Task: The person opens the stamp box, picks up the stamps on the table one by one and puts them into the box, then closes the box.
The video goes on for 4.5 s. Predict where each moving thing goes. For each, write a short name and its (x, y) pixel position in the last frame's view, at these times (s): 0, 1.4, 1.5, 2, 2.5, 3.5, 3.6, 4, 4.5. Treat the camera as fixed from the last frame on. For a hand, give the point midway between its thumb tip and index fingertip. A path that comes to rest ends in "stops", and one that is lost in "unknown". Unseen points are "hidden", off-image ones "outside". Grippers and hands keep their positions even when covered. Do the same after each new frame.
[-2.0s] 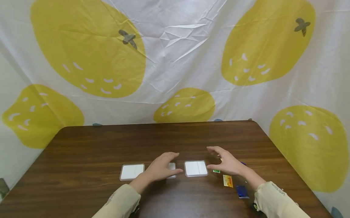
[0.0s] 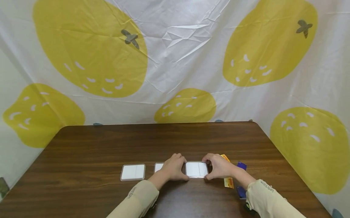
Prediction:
clear plastic box lid: (197, 169) (199, 166) (199, 165) (198, 153) (195, 149) stops
left hand: (189, 167) (188, 168) (189, 168) (189, 168) (189, 168) (190, 168) (190, 167) (187, 167) (169, 166)
right hand: (204, 167) (205, 162) (206, 161) (204, 152) (202, 147) (200, 146) (200, 145) (196, 146) (190, 155)

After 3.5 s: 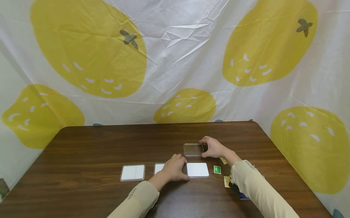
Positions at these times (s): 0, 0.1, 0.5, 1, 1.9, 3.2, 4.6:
clear plastic box lid: (159, 168) (159, 168) (159, 168) (159, 168) (159, 168) (167, 173) (169, 158)
left hand: (189, 168) (189, 168) (187, 168) (169, 167) (159, 168) stops
right hand: (200, 146) (200, 145) (196, 147) (190, 156) (179, 164) (176, 168) (178, 155)

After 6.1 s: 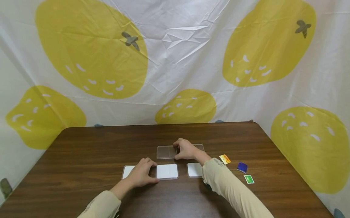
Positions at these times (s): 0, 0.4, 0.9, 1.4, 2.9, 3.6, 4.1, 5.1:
clear plastic box lid: (128, 171) (128, 171) (128, 171) (128, 171) (128, 171) (135, 174) (135, 174) (136, 163)
left hand: (161, 170) (161, 170) (159, 168) (143, 165) (132, 171) stops
right hand: (176, 149) (177, 148) (177, 153) (175, 159) (150, 165) (147, 170) (147, 170) (148, 159)

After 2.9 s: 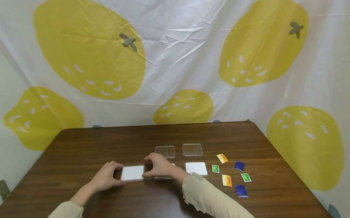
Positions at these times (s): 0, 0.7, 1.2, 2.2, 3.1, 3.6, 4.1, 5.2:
clear plastic box lid: (132, 173) (133, 172) (133, 172) (134, 162) (135, 155) stops
right hand: (148, 165) (145, 170) (145, 170) (147, 159) (147, 152) (147, 151) (146, 150) (170, 160)

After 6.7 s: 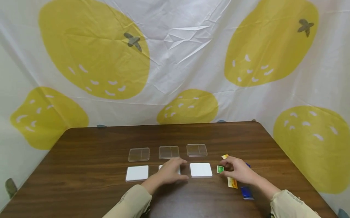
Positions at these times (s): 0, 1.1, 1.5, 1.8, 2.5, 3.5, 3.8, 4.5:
green stamp: (220, 170) (220, 170) (220, 170) (220, 169) (219, 169) (214, 169) (210, 169) (206, 170)
right hand: (219, 165) (221, 165) (221, 166) (221, 166) (220, 164) (218, 163) (214, 163) (208, 163)

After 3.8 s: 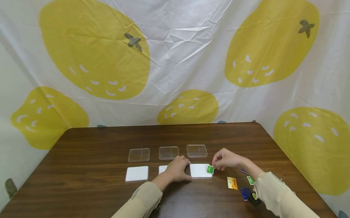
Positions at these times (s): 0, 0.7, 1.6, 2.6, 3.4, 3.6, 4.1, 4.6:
right hand: (214, 164) (208, 163) (208, 163) (215, 161) (236, 167) (241, 169) (250, 174) (248, 176)

